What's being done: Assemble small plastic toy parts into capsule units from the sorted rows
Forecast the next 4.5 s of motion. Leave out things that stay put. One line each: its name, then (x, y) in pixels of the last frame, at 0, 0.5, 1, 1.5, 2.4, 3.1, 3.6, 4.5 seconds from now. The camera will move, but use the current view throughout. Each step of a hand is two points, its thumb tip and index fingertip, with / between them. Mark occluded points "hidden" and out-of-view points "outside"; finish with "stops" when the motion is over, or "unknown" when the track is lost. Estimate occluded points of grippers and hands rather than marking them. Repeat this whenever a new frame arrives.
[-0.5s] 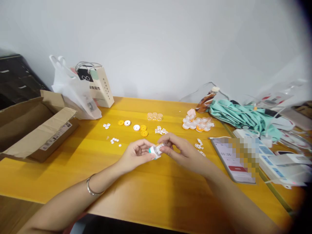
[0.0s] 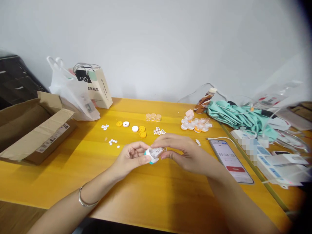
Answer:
clear toy capsule with teal and white base: (154, 155) (153, 150) (151, 151) (153, 152) (147, 143) (153, 143) stops
left hand: (150, 158)/(151, 152) (149, 150)/(152, 152) (153, 156)/(149, 150) (154, 157)/(150, 151) (150, 148)/(148, 142) (155, 147)/(156, 144) (154, 148)/(154, 144) (153, 149)/(155, 144)
right hand: (162, 155)/(151, 149) (158, 139)/(152, 137) (154, 149)/(152, 145) (154, 143)/(157, 145) (151, 150)/(148, 147) (158, 144)/(154, 145) (157, 147)/(155, 147) (156, 149)/(156, 144)

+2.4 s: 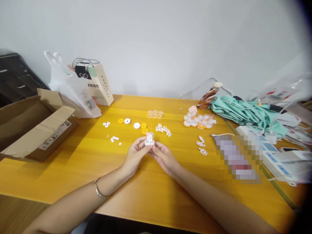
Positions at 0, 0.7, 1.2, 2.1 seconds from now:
left hand: (151, 144)/(150, 139) (157, 143)/(158, 141) stops
right hand: (153, 147)/(150, 144) (160, 141)/(157, 142) (159, 144)/(157, 143) (158, 146)/(158, 141)

